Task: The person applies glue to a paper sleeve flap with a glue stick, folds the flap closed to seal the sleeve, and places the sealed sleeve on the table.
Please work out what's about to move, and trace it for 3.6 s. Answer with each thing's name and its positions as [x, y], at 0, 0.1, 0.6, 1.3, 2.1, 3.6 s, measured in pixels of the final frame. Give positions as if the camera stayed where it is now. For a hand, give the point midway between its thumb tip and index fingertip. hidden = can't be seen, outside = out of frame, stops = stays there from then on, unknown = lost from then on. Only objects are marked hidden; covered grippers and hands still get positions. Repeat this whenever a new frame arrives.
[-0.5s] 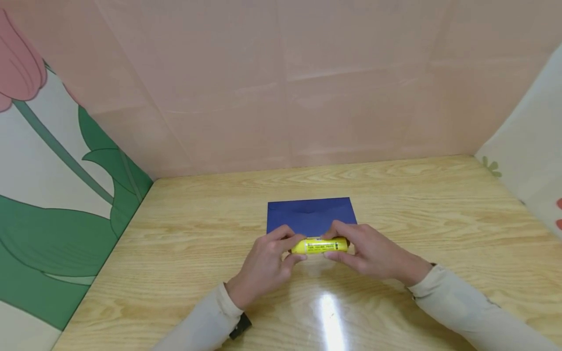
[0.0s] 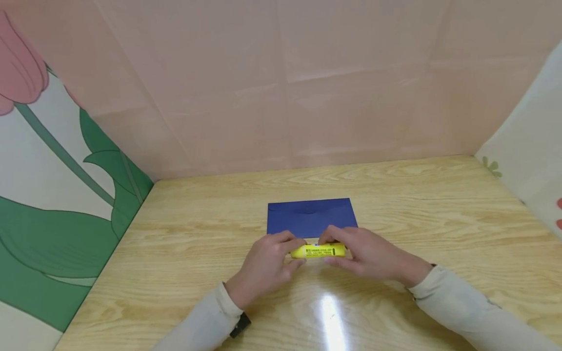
yellow glue stick: [319, 251] [319, 251] [345, 217] [363, 207] [362, 211] hidden
left hand: [316, 253] [316, 253] [316, 262] [316, 279] [316, 279] unknown
right hand: [334, 254] [333, 253] [356, 220] [376, 212] [374, 222] unknown

